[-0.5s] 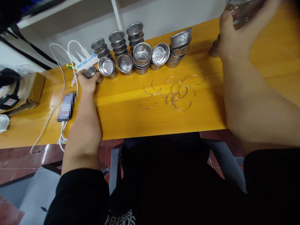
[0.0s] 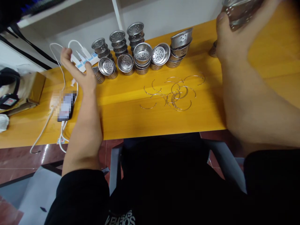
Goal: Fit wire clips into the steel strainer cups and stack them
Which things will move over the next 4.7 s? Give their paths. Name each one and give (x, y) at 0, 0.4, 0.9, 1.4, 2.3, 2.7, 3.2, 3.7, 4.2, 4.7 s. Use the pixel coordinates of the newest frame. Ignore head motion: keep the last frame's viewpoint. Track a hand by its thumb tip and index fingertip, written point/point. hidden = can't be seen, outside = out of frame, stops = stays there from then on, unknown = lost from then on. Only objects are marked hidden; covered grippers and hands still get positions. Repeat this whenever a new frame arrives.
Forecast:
perforated steel strainer cup: (208, 26) (174, 41) (143, 74) (138, 75) (138, 79) (136, 79) (141, 82) (144, 86) (139, 79) (137, 77)
curved wire clip: hidden hidden hidden hidden (162, 94) (159, 94) (152, 68) (148, 81) (161, 65) (160, 73)
left hand: (85, 70)/(71, 52) (139, 83)/(136, 60) (147, 89)/(140, 62) (144, 89)/(136, 68) (143, 91)/(137, 72) (142, 91)/(136, 71) (146, 96)/(146, 76) (151, 101)/(148, 81) (143, 96)/(141, 71) (145, 91)/(140, 68)

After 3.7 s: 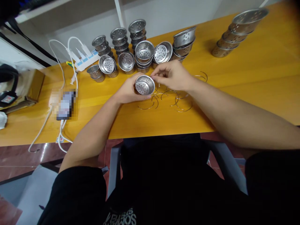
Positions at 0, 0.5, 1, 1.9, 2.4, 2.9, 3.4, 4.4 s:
perforated steel strainer cup: (145, 86) (140, 78) (138, 76) (146, 78) (147, 78) (142, 78) (145, 79) (142, 78)
curved wire clip: (149, 80) (163, 64) (162, 73) (148, 71) (148, 73) (146, 76) (147, 80) hidden
left hand: (152, 101)/(149, 80) (144, 95)/(142, 70) (146, 91)/(141, 67) (152, 92)/(145, 68) (156, 90)/(147, 66) (149, 88)/(146, 71) (150, 90)/(147, 71) (145, 92)/(143, 69)
right hand: (146, 82)/(151, 79) (151, 73)/(157, 70) (152, 68)/(161, 66) (143, 72)/(150, 74) (143, 73)/(150, 74) (145, 80)/(149, 75) (150, 84)/(154, 77) (148, 89)/(144, 84)

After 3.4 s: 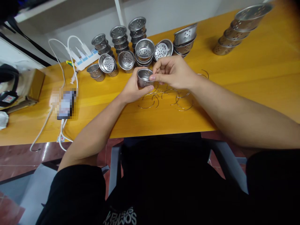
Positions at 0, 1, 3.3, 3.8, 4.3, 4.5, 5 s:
perforated steel strainer cup: (145, 77) (142, 76) (195, 53) stops
perforated steel strainer cup: (252, 16) (252, 16) hidden (251, 7) (201, 10) (149, 70) (139, 74)
left hand: (151, 89)/(147, 70) (146, 91)/(143, 68) (143, 87)/(144, 78) (147, 88)/(146, 78) (147, 84)/(144, 67) (150, 88)/(146, 61) (145, 85)/(140, 68)
right hand: (150, 83)/(154, 76) (148, 88)/(145, 83) unknown

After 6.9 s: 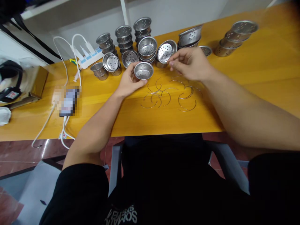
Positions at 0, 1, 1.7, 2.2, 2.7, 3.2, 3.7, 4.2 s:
perforated steel strainer cup: (143, 71) (143, 72) (144, 72) (145, 73) (147, 75) (151, 78) (148, 78) (148, 77)
curved wire clip: (172, 69) (163, 71) (157, 65) (155, 65) (152, 68) (152, 72) (150, 75) (150, 79)
right hand: (159, 65)/(165, 65) (154, 68)/(159, 67) (154, 67)/(160, 66) (152, 68)/(160, 68) (151, 69)/(158, 70) (147, 73)/(156, 73) (148, 78)/(154, 76) (148, 85)/(156, 78)

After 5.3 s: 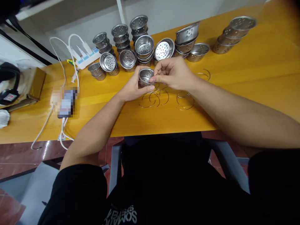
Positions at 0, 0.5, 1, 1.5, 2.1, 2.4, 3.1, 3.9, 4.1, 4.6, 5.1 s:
perforated steel strainer cup: (146, 77) (146, 77) (142, 74) (145, 75) (143, 74) (144, 74) (144, 75) (145, 76) (146, 74) (177, 56) (206, 39)
left hand: (150, 90)/(150, 70) (150, 92)/(150, 70) (146, 88)/(144, 66) (148, 92)/(147, 65) (147, 88)/(143, 63) (147, 90)/(144, 64) (148, 90)/(144, 66) (149, 88)/(145, 67) (150, 88)/(147, 66) (147, 85)/(146, 68) (149, 84)/(147, 71)
right hand: (146, 85)/(155, 78) (145, 85)/(155, 78) (147, 83)/(150, 74) (145, 93)/(143, 85) (209, 39)/(204, 38) (192, 60)/(192, 57) (189, 60)/(192, 59) (198, 32)/(194, 35) (159, 78)/(156, 72) unknown

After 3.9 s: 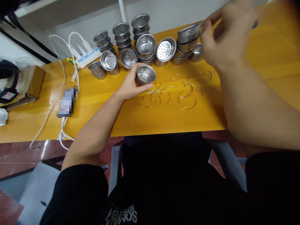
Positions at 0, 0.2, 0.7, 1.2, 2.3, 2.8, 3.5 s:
perforated steel strainer cup: (146, 75) (148, 73) (178, 56) (208, 39) (206, 42) (206, 42) hidden
left hand: (150, 88)/(146, 66) (151, 87)/(148, 66) (148, 85)/(147, 67) (149, 84)/(148, 71) (149, 86)/(148, 73) (147, 86)/(148, 73) (149, 86)/(147, 70)
right hand: (200, 32)/(196, 35) (160, 78)/(157, 72) unknown

